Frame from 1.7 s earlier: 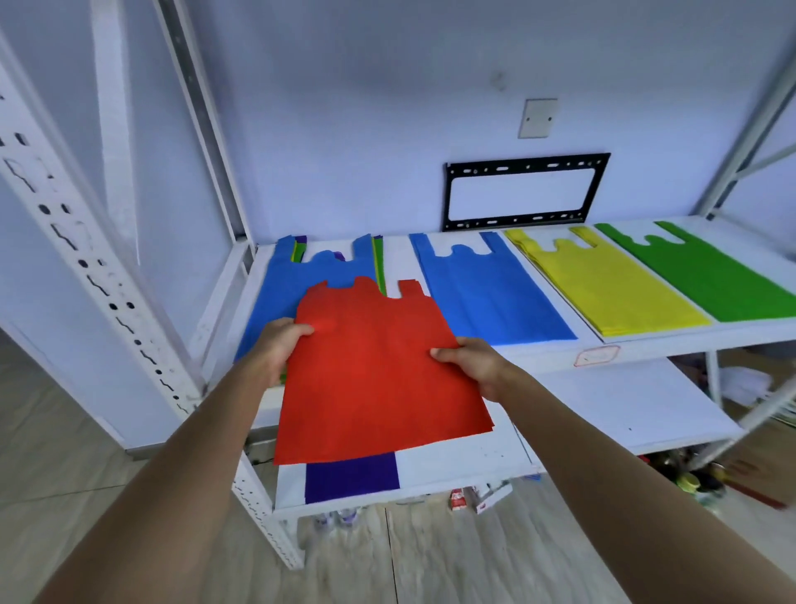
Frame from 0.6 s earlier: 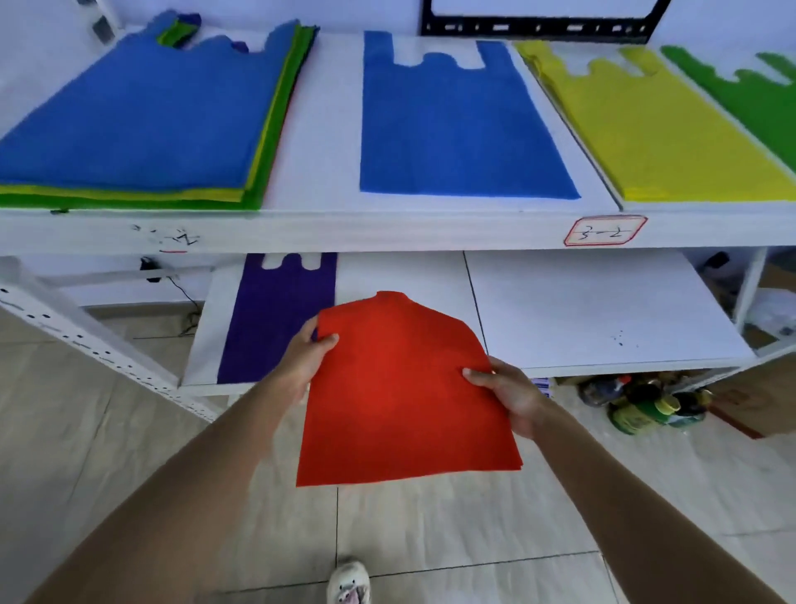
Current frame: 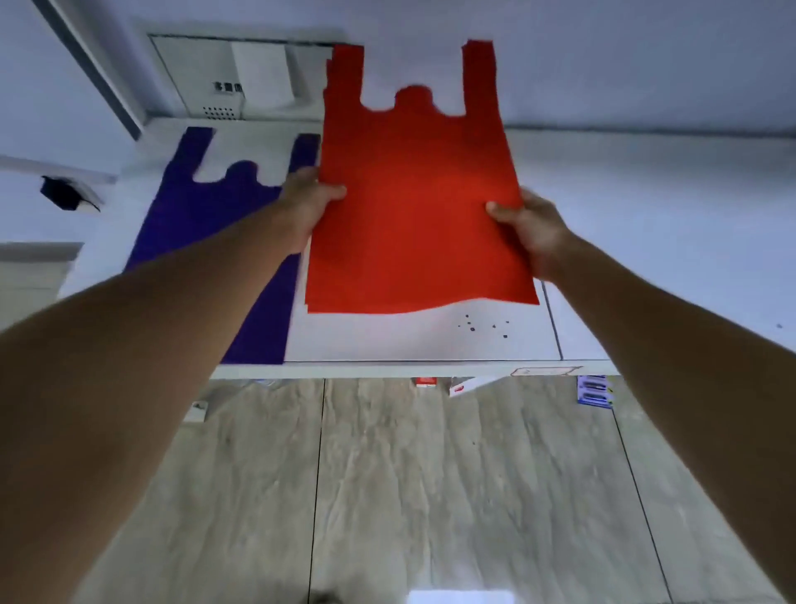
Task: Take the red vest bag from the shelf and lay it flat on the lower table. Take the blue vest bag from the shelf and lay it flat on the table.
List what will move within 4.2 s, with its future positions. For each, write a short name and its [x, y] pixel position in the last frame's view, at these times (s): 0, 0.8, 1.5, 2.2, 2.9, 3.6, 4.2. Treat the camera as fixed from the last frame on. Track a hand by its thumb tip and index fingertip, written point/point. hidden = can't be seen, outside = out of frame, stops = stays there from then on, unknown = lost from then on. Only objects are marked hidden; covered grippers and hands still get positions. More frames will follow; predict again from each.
red vest bag: [415, 205] [408, 297] stops
left hand: [346, 192]/[351, 182] [320, 245]/[308, 216] unknown
right hand: [487, 209]/[488, 194] [489, 286]/[497, 264] unknown

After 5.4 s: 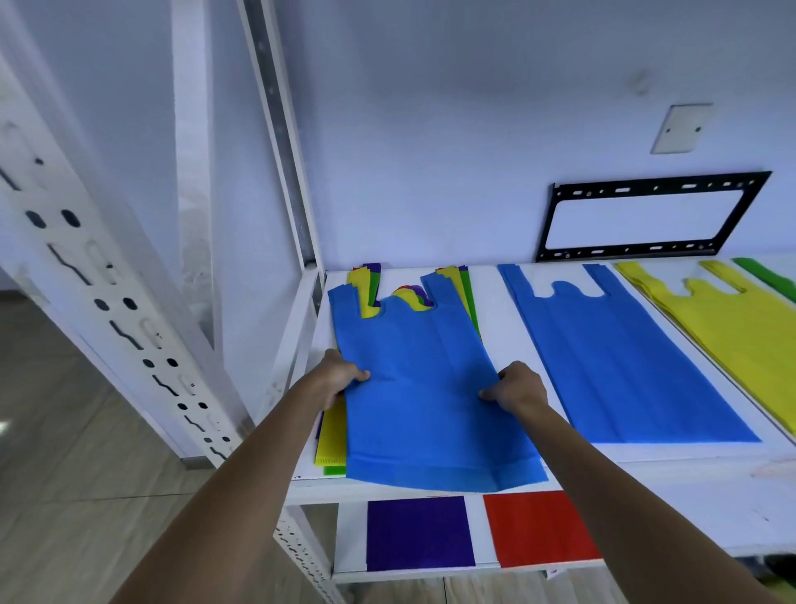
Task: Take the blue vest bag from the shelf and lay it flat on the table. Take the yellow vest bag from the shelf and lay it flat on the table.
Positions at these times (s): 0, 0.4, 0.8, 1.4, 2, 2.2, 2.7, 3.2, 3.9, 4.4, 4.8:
blue vest bag: [425, 389] [427, 400] [480, 342] [676, 180] [610, 360] stops
yellow vest bag: [332, 436] [332, 436] [332, 436] [332, 436] [332, 436] [332, 436] [332, 436] [332, 436] [418, 375] [420, 379] [425, 382]
left hand: [372, 375]/[364, 361] [378, 379]/[373, 373] [419, 314]/[413, 323] [595, 152]/[580, 130] [564, 342]/[546, 326] [563, 346]/[546, 326] [535, 328]/[524, 320] [366, 337]/[359, 341] [359, 353]/[340, 351] [373, 351]/[357, 349] [387, 355]/[361, 351]
right hand: [479, 395]/[500, 392] [482, 386]/[481, 392] [550, 335]/[548, 341] [765, 182]/[756, 164] [695, 379]/[679, 364] [697, 377]/[680, 360] [704, 349]/[698, 339] [506, 344]/[510, 347] [493, 367]/[491, 369] [474, 373]/[483, 369] [478, 384]/[482, 365]

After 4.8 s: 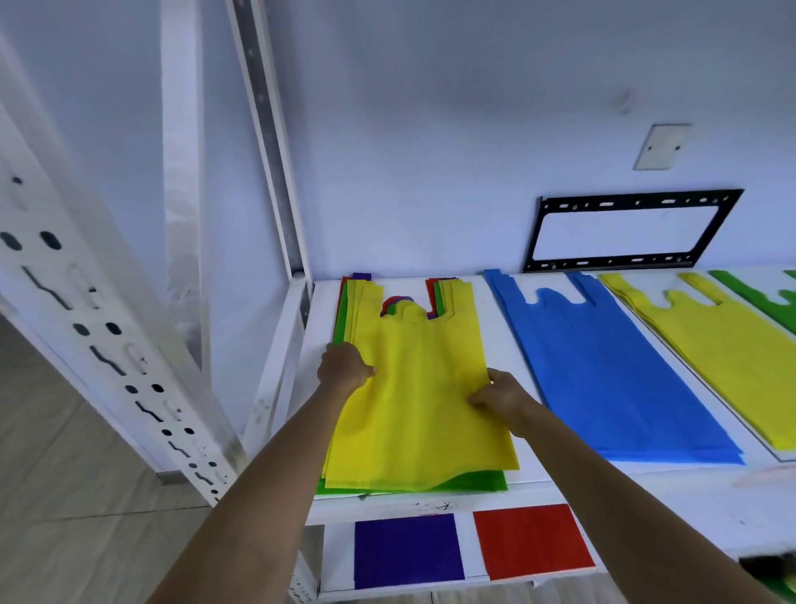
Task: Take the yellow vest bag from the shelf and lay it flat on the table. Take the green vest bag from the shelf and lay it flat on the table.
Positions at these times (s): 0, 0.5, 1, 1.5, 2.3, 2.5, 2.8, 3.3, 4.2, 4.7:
yellow vest bag: [417, 396] [422, 399] [419, 396] [436, 360] [783, 305] [787, 256] [793, 255] [736, 372] [730, 361] [730, 361]
left hand: [378, 368]/[351, 363] [371, 361]/[362, 340] [381, 355]/[361, 348] [385, 332]/[385, 318] [721, 254]/[718, 258] [745, 219]/[722, 217] [764, 221]/[731, 202] [708, 349]/[673, 331] [639, 342]/[610, 359] [424, 387]/[410, 400]
right hand: [470, 398]/[474, 378] [469, 399]/[472, 382] [463, 391]/[473, 386] [515, 382]/[505, 373] outside outside outside outside [736, 340]/[721, 341] [547, 392]/[551, 402]

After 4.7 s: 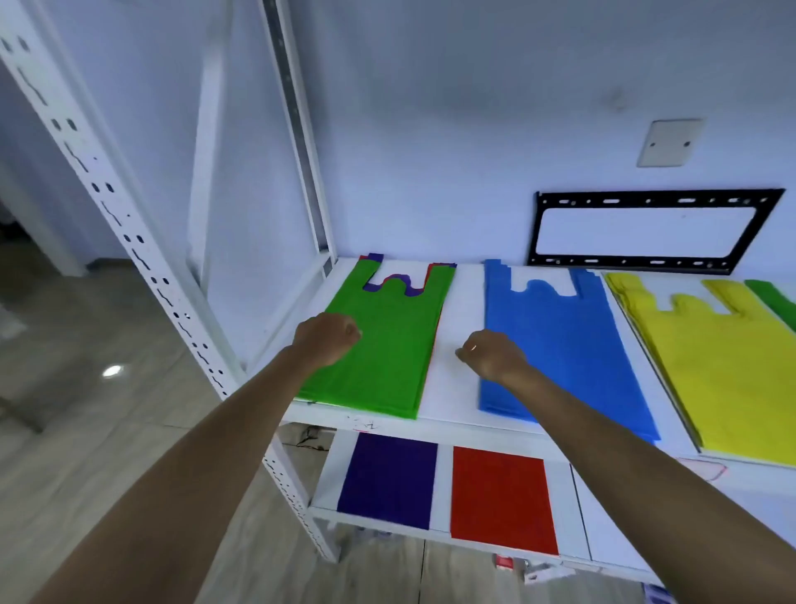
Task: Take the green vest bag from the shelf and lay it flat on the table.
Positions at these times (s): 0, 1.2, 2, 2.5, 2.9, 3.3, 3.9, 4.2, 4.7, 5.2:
green vest bag: [383, 342] [382, 352] [380, 354] [374, 357] [376, 353] [478, 318] outside outside outside outside
left hand: [355, 325]/[351, 337] [330, 326]/[316, 329] [347, 292]/[343, 311] [329, 334]/[342, 328] [338, 317]/[347, 313] [435, 267]/[447, 262] [746, 263]/[763, 252] outside outside outside
right hand: [462, 348]/[472, 361] [412, 352]/[428, 355] [412, 358]/[429, 358] [403, 366]/[424, 375] [415, 363]/[417, 367] [548, 334]/[536, 339] outside outside outside outside

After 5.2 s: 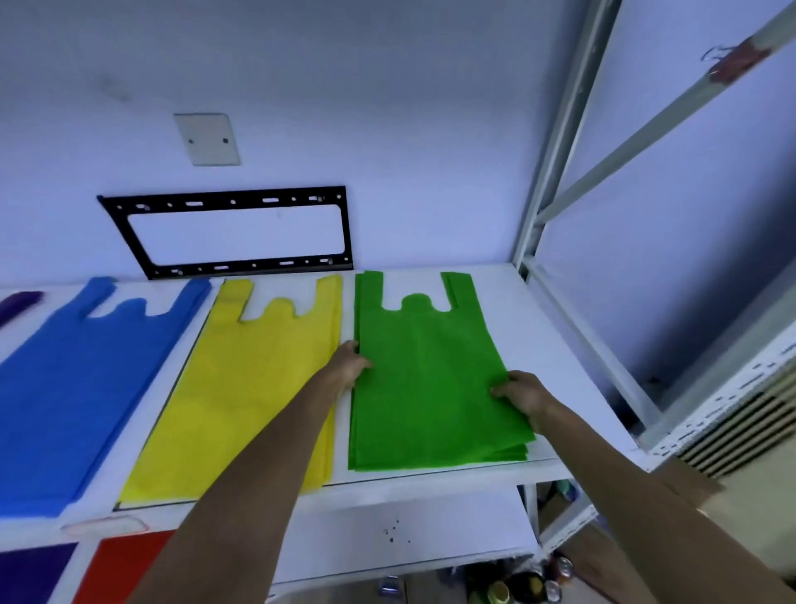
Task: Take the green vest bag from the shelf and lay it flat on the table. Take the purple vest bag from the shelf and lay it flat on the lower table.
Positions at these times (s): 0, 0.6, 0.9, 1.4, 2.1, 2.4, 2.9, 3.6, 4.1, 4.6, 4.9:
green vest bag: [429, 380] [429, 382] [334, 323] stops
purple vest bag: [15, 306] [15, 306] [15, 306] [15, 306] [15, 306] [15, 306] outside outside outside outside outside
left hand: [371, 369]/[369, 353] [354, 358]/[350, 338] [311, 338]/[312, 322] [25, 401]/[42, 386] outside outside outside outside outside outside outside
right hand: [496, 398]/[493, 389] [503, 390]/[508, 382] [426, 349]/[431, 329] [178, 378]/[207, 352] outside outside outside outside outside outside outside

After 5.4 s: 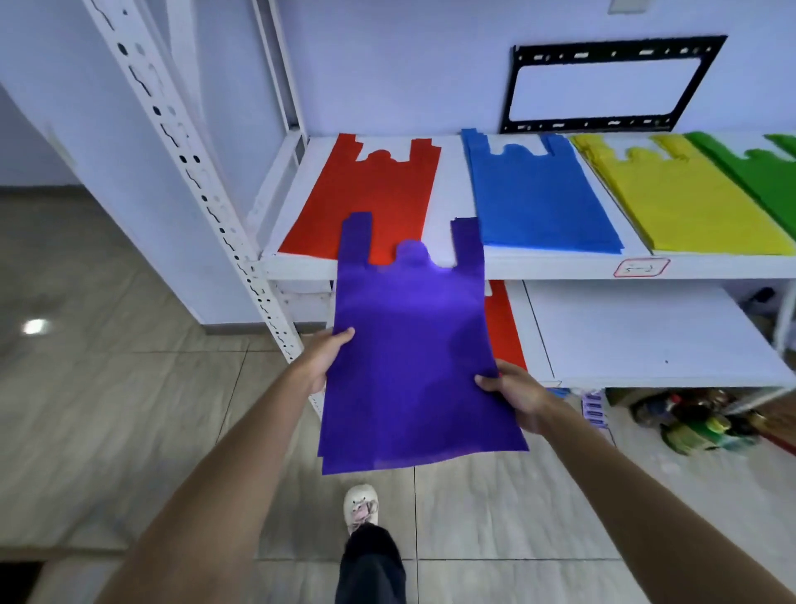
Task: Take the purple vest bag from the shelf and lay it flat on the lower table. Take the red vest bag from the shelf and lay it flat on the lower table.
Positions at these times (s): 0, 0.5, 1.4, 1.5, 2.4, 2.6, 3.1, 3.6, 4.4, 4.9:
purple vest bag: [413, 359] [411, 425] [383, 331] [384, 339] stops
red vest bag: [369, 199] [369, 199] [369, 199] [369, 199] [369, 199] [369, 199] [369, 199] [369, 199] [379, 242] [389, 246]
left hand: [356, 330]/[363, 332] [369, 383]/[374, 383] [358, 319]/[358, 316] [359, 332]/[356, 324] [355, 323]/[351, 317] [358, 331]/[354, 325] [337, 266]/[332, 277] [322, 216]/[309, 214] [328, 218]/[306, 199] [336, 206]/[329, 201]
right hand: [474, 381]/[464, 368] [459, 423]/[452, 415] [416, 338]/[415, 326] [418, 350]/[415, 337] [427, 351]/[426, 342] [428, 350]/[430, 340] [444, 275]/[447, 283] [419, 221]/[430, 225] [408, 207]/[412, 209] [405, 219]/[425, 211]

